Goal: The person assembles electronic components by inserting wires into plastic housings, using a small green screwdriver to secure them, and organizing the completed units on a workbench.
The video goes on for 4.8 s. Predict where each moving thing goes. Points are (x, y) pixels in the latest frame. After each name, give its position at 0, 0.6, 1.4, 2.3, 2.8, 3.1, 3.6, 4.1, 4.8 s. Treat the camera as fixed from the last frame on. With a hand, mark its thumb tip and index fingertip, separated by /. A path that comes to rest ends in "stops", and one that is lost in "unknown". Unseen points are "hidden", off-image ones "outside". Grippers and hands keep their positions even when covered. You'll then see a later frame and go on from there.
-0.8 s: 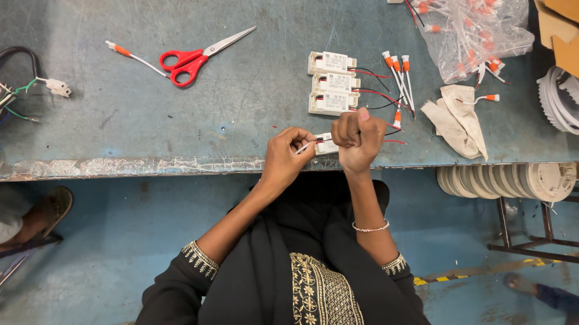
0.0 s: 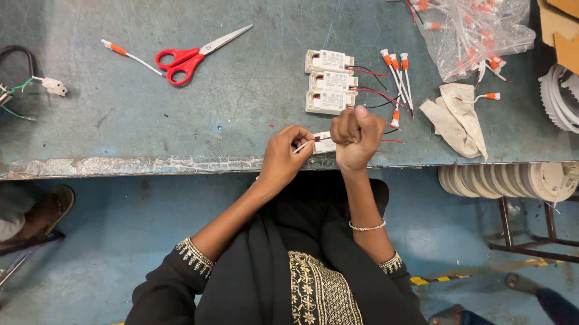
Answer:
short white cable with orange connector: (299, 148) (301, 148) hidden hidden hidden (256, 170) (276, 169) (272, 165) (270, 159)
small green screwdriver: hidden hidden (359, 126) (356, 128) (360, 128) (361, 129) (364, 130) (375, 129) (375, 120)
right hand: (363, 111)/(359, 140) (350, 109)/(350, 137) (343, 109)/(344, 136) (340, 109)/(341, 137) (344, 111)/(343, 137) (345, 111)/(344, 137) (349, 111)/(347, 137) (360, 110)/(358, 136) (361, 102)/(359, 129)

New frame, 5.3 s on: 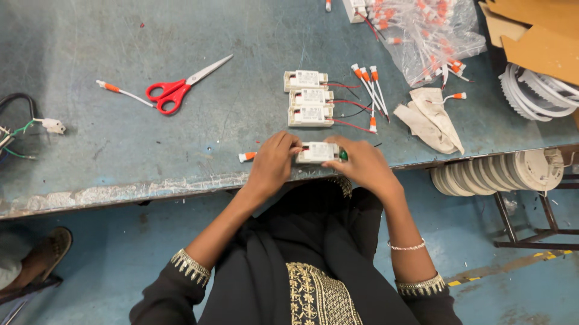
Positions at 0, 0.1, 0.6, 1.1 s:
white plastic driver housing with red and black wires: (317, 153) (315, 150) (295, 9) outside
short white cable with orange connector: (254, 155) (248, 147) outside outside
small green screwdriver: (343, 155) (345, 155) (326, 13) (395, 112)
left hand: (299, 149)/(296, 144) (289, 148)/(288, 140) (259, 151)/(256, 143) (260, 152)/(260, 146)
right hand: (322, 164)/(326, 140) (322, 163)/(326, 138) (306, 8)/outside (380, 110)/(386, 115)

